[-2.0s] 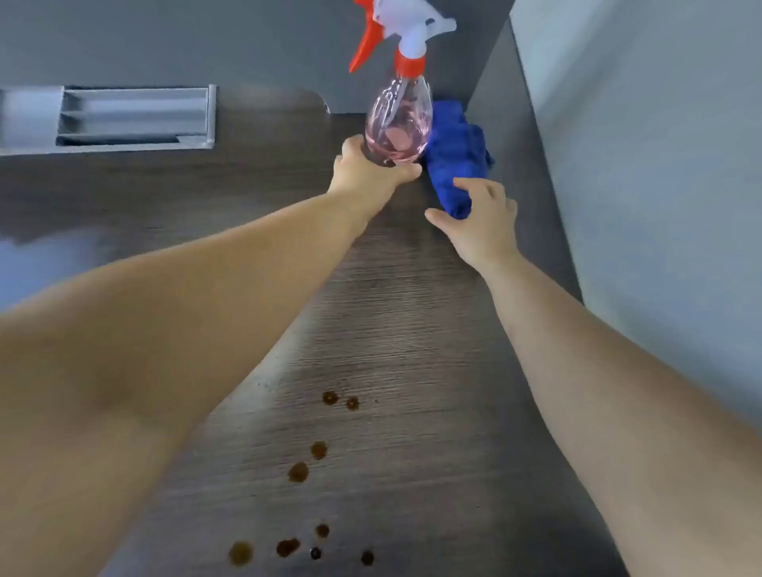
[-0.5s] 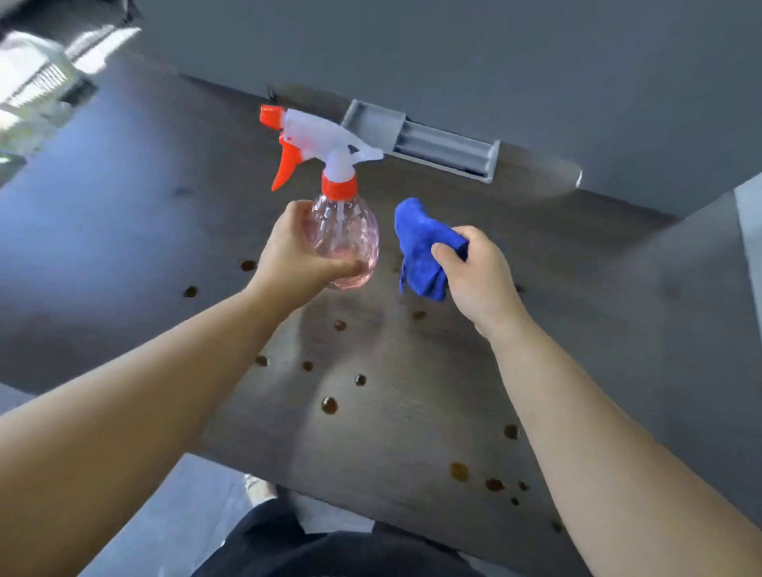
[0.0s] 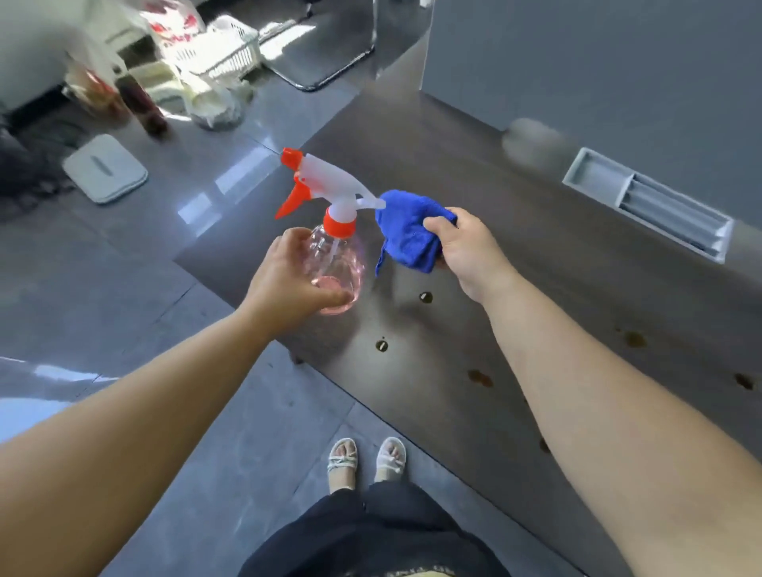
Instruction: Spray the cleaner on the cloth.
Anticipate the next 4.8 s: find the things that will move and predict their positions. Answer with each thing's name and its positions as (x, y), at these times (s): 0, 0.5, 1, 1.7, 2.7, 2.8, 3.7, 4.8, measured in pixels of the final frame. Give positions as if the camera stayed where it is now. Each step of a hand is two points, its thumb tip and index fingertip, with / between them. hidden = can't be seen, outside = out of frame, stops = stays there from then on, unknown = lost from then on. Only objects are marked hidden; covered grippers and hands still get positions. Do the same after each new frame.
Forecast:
pink spray bottle with red trigger: (336, 252) (284, 258) (315, 234) (407, 270) (382, 296) (383, 295) (414, 297) (414, 293)
blue cloth: (411, 230) (354, 237) (341, 228) stops
left hand: (352, 293)/(321, 237) (303, 289)/(267, 246) (317, 269)/(313, 219) (323, 243)/(329, 219) (328, 280)/(334, 236) (327, 286)/(335, 239) (323, 286)/(337, 243) (321, 288)/(336, 243)
right hand: (428, 221)/(422, 220) (384, 223)/(389, 220) (359, 199)/(355, 180) (402, 196)/(387, 204) (347, 249)/(347, 232) (350, 249)/(348, 231) (382, 251)/(382, 243) (380, 248)/(383, 246)

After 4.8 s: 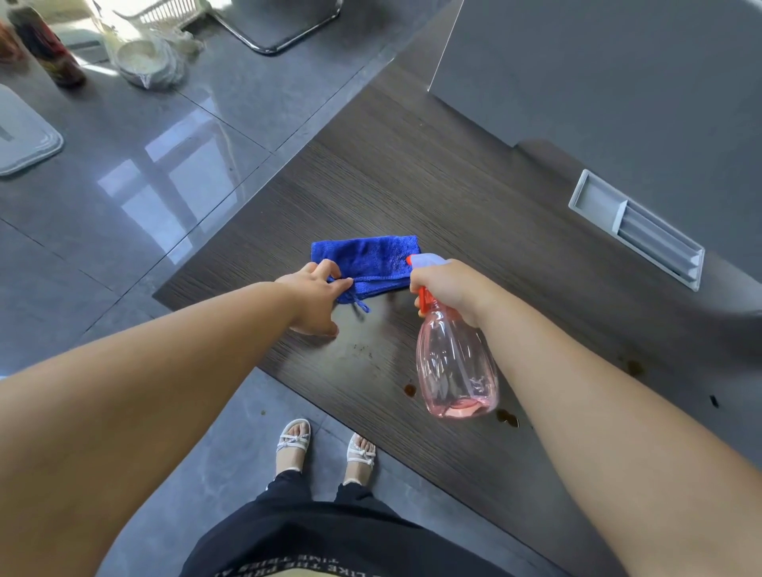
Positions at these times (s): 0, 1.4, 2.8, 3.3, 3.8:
pink spray bottle with red trigger: (451, 339) (454, 337) (443, 346) (455, 293) (452, 189)
right hand: (416, 289)/(411, 282) (413, 288)/(410, 287) (396, 299)/(392, 287) (423, 237)/(413, 209) (445, 142)/(456, 127)

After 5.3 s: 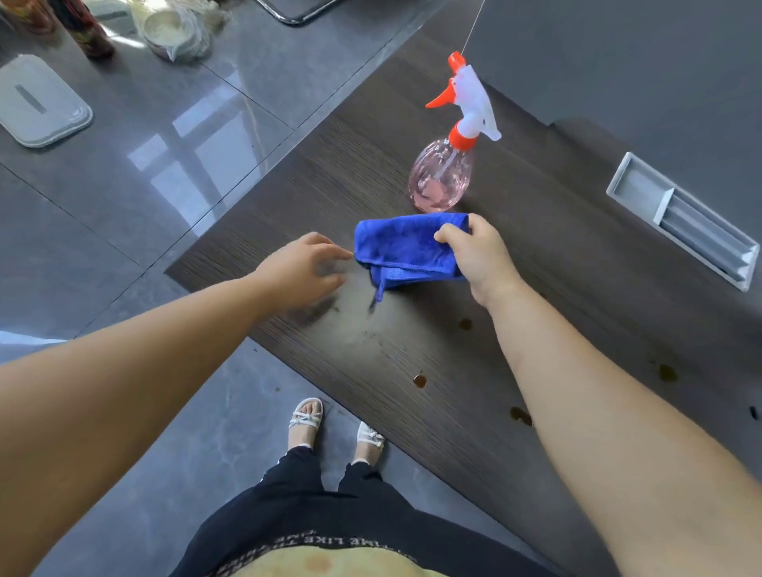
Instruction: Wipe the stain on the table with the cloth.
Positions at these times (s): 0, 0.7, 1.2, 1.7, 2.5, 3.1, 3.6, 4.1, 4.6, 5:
blue cloth: (411, 247) (375, 254) (369, 346) (446, 384) (413, 378) (444, 378) (434, 342) (396, 327) (400, 326) (415, 303)
left hand: (344, 273)/(352, 250) (321, 301)/(329, 287) (319, 322)/(330, 306) (404, 366)/(392, 352) (388, 338)/(405, 320) (387, 325)/(406, 315) (350, 303)/(367, 281) stops
right hand: (435, 236)/(439, 232) (366, 285)/(374, 258) (368, 402)/(361, 369) (417, 420)/(431, 380) (402, 418)/(402, 376) (434, 397)/(436, 368) (413, 355)/(428, 332) (376, 341)/(391, 317) (384, 344)/(394, 318) (396, 319)/(412, 297)

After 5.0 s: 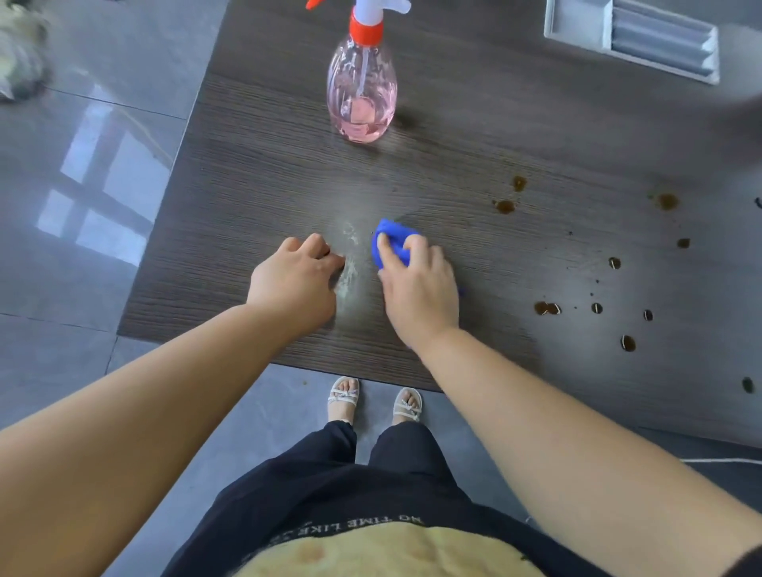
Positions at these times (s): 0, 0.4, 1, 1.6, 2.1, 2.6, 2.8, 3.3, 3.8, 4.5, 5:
blue cloth: (396, 246) (413, 219) (384, 255) (427, 207) (418, 210) (406, 236) (398, 325) (498, 341) (553, 320) (476, 310) (500, 293)
left hand: (330, 277)/(340, 251) (330, 279)/(345, 248) (327, 280)/(336, 256) (319, 286)/(323, 251) (296, 280)/(299, 250) (314, 296)/(320, 266) (334, 290)/(332, 269) (431, 300)/(431, 280) (450, 309)/(453, 277) (433, 308)/(445, 273) (423, 292)/(433, 269)
right hand: (384, 271)/(390, 242) (397, 241)/(407, 211) (383, 276)/(372, 250) (418, 222)/(418, 191) (410, 226)/(410, 195) (393, 261)/(394, 232) (402, 341)/(383, 316) (490, 358)/(487, 326) (542, 334)/(554, 302) (472, 327)/(468, 297) (496, 310)/(493, 280)

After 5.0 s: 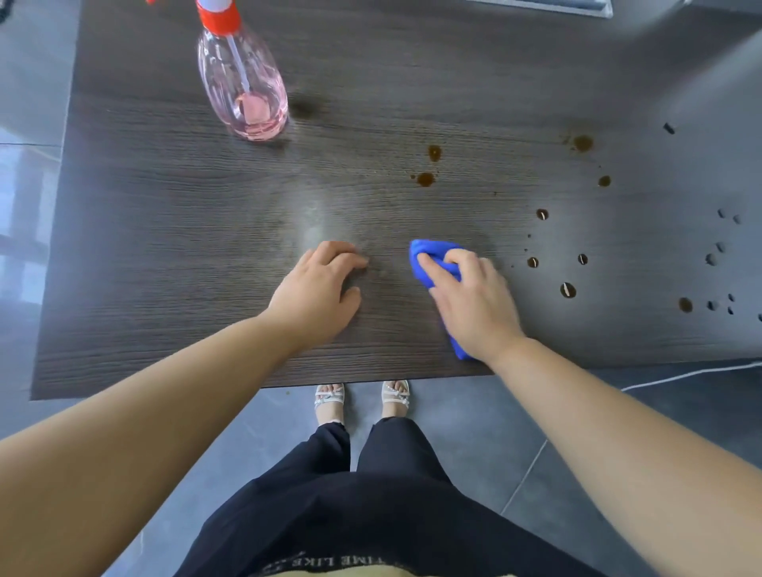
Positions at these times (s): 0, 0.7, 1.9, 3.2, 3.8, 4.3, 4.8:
blue cloth: (436, 268) (420, 219) (435, 203) (353, 164) (366, 171) (362, 194) (345, 226)
left hand: (356, 283)/(363, 258) (341, 254)/(319, 203) (342, 270)/(310, 191) (341, 269)/(309, 181) (342, 266)/(308, 180) (316, 255)/(291, 201) (270, 259)/(254, 218)
right hand: (435, 286)/(428, 256) (409, 241)/(415, 209) (435, 222)/(424, 198) (355, 184)/(343, 162) (370, 188)/(352, 172) (369, 207)/(347, 195) (362, 235)/(331, 223)

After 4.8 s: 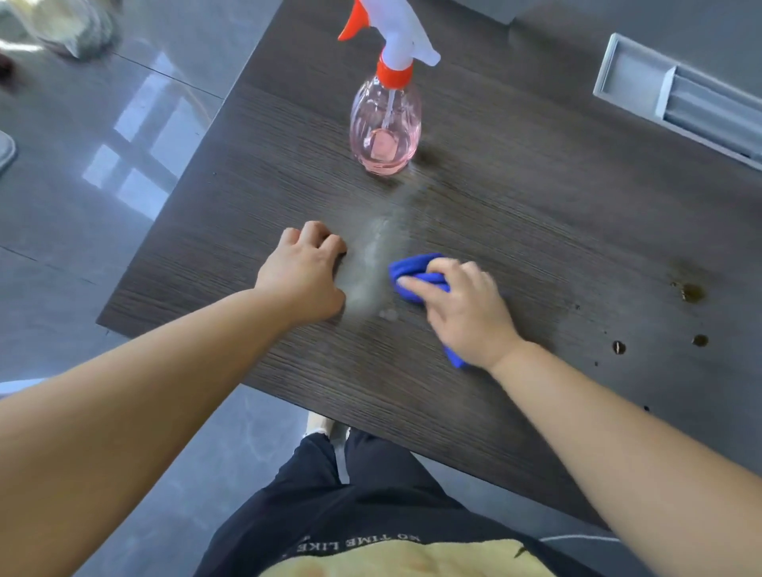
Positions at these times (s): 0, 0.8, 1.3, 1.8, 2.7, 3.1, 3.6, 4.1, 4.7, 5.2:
blue cloth: (419, 281) (385, 279) (423, 347) (492, 409) (527, 406) (530, 420) (574, 438) (615, 423) (657, 379) (654, 350)
left hand: (340, 284)/(342, 240) (327, 297)/(345, 240) (388, 320)/(411, 286) (445, 366)/(465, 332) (487, 381)/(500, 340) (515, 391)/(524, 352) (513, 410)/(529, 351) (510, 437)/(523, 358) (512, 439)/(529, 355) (513, 437)/(527, 353)
right hand: (431, 296)/(408, 273) (376, 297)/(373, 270) (418, 367)/(413, 334) (495, 427)/(484, 392) (523, 430)/(523, 395) (523, 446)/(526, 409) (572, 459)/(573, 422) (605, 438)/(603, 405) (643, 390)/(665, 362) (636, 358)/(658, 329)

